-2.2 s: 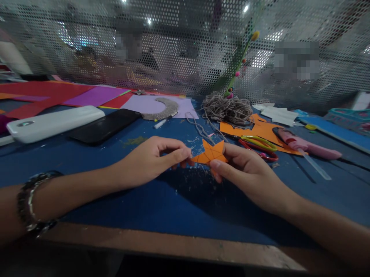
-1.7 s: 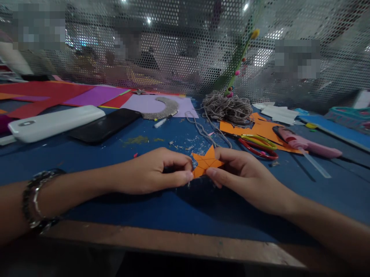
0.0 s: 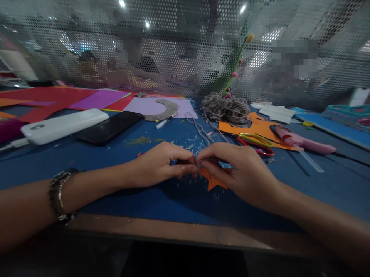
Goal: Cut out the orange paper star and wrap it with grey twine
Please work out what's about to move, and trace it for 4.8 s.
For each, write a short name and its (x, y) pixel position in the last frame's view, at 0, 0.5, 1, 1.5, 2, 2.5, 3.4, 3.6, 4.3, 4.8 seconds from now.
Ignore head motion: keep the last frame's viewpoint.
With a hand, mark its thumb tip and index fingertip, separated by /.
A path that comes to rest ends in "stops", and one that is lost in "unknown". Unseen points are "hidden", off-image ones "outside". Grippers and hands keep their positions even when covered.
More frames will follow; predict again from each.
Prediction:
grey twine strand: (199, 158) (198, 161) (200, 161) (202, 162) (205, 166) (208, 172) (194, 137) (193, 134) (192, 140) (204, 120)
red and yellow scissors: (251, 142) (251, 142) (251, 142) (251, 142) (251, 142) (251, 142) (251, 142) (251, 142) (251, 142) (237, 131)
left hand: (197, 167)/(186, 179) (196, 174)/(190, 179) (198, 173)/(193, 170) (197, 172)/(195, 173) (198, 181)/(196, 184) (200, 190)/(192, 202) (170, 118)/(172, 126) (167, 118)/(170, 124) (174, 121)/(171, 127) (188, 112)/(181, 124)
right hand: (202, 163)/(197, 167) (203, 160)/(199, 165) (206, 157)/(200, 160) (205, 157)/(203, 162) (205, 160)/(202, 163) (208, 156)/(205, 159) (206, 153)/(206, 157) (208, 151)/(209, 156) (214, 141)/(211, 150) (232, 125)/(225, 124)

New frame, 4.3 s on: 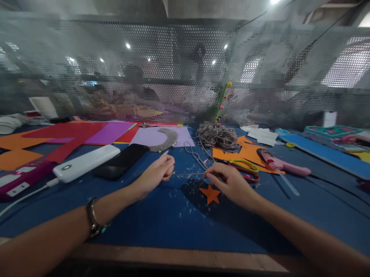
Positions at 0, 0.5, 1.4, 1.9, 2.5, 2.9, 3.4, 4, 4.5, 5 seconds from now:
grey twine strand: (190, 174) (198, 158) (187, 148) (186, 144) (174, 148) (172, 148) (183, 158) (191, 157) (192, 158) (194, 159)
red and yellow scissors: (240, 167) (228, 158) (238, 147) (249, 161) (222, 157) (199, 153) (207, 158) (214, 166) (212, 171) (235, 163)
left hand: (175, 159)/(174, 165) (185, 154)/(181, 162) (173, 134)/(173, 138) (166, 105)/(167, 106) (170, 121)/(174, 118) (166, 126)/(169, 121) (181, 149)/(183, 150) (185, 160)/(184, 165) (182, 164)/(182, 170) (179, 159)/(182, 163)
right hand: (207, 174)/(205, 181) (220, 158)/(216, 156) (225, 150)/(234, 156) (236, 155)/(253, 168) (230, 133)/(232, 159) (200, 131)/(195, 165) (208, 138)/(203, 172) (217, 151)/(212, 181) (213, 157)/(210, 185) (225, 161)/(238, 165)

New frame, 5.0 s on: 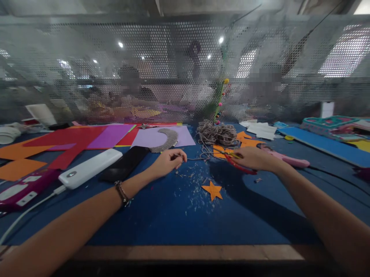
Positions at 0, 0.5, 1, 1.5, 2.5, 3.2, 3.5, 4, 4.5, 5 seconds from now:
orange paper star: (213, 191) (213, 191) (213, 191) (213, 191) (213, 191) (213, 191) (215, 191) (214, 201) (212, 202) (212, 204)
grey twine strand: (195, 159) (195, 162) (208, 159) (207, 155) (212, 174) (213, 159) (215, 163) (215, 165) (207, 178) (207, 186)
left hand: (181, 160)/(184, 164) (187, 161)/(191, 163) (169, 147)/(174, 138) (210, 145)/(204, 159) (206, 154)/(196, 164) (205, 197)/(207, 184) (207, 193)/(204, 191) (205, 187)/(205, 193) (199, 206)/(204, 202) (200, 208)/(204, 197)
right hand: (226, 159)/(239, 161) (188, 167)/(182, 156) (215, 154)/(216, 164) (207, 147)/(213, 160) (199, 166)/(193, 145) (223, 158)/(223, 162) (223, 163)/(222, 166) (222, 165)/(221, 169) (213, 176)/(211, 180) (212, 182)/(210, 187)

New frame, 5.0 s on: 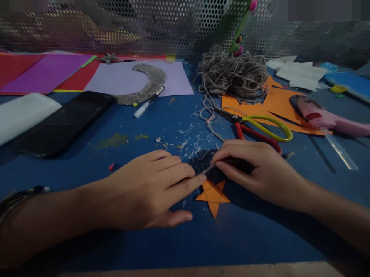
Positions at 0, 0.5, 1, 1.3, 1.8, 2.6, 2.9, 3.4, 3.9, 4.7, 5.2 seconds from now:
grey twine strand: (208, 168) (208, 156) (201, 171) (200, 168) (200, 168) (203, 169) (202, 163) (203, 163) (202, 165) (199, 159) (204, 152)
left hand: (192, 210)/(199, 184) (187, 214)/(198, 197) (185, 237)/(197, 198) (186, 235)/(194, 201) (187, 233)/(196, 198) (186, 238)/(195, 200) (188, 239)/(187, 201) (187, 236)/(194, 199) (186, 235)/(197, 198) stops
right hand: (218, 163)/(214, 170) (223, 157)/(210, 152) (200, 182)/(199, 183) (200, 180)/(199, 185) (201, 178)/(202, 185) (203, 178)/(203, 185) (198, 180)/(206, 191) (202, 178)/(204, 186) (199, 180)/(203, 182) (197, 175)/(197, 182) (213, 140)/(209, 140)

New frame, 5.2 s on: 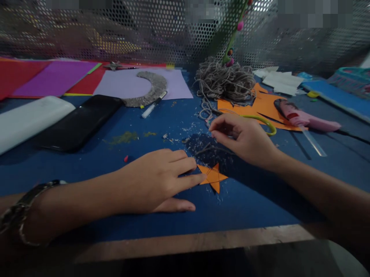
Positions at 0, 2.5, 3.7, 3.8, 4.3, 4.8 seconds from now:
pink hot glue gun: (304, 119) hidden (285, 97) (249, 125) (241, 139) (240, 138)
orange paper sheet with cutouts: (262, 107) (282, 102) (281, 113) stops
left hand: (194, 207)/(201, 181) (264, 100)/(243, 73) (249, 252)/(246, 204) (238, 257)/(232, 200) (220, 220)/(228, 198) (221, 216)/(229, 197)

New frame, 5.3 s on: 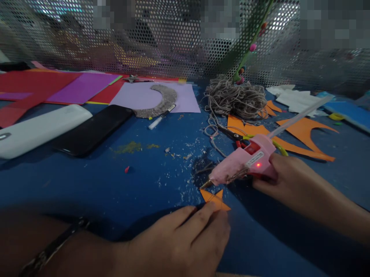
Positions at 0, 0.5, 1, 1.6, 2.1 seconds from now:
orange paper star: (215, 201) (215, 201) (215, 201) (215, 201) (200, 205)
pink hot glue gun: (246, 162) (248, 160) (279, 155) (326, 147) (326, 147)
left hand: (215, 253)/(228, 229) (213, 253)/(228, 232) (218, 271)/(228, 233) outside/(222, 235) outside/(211, 238)

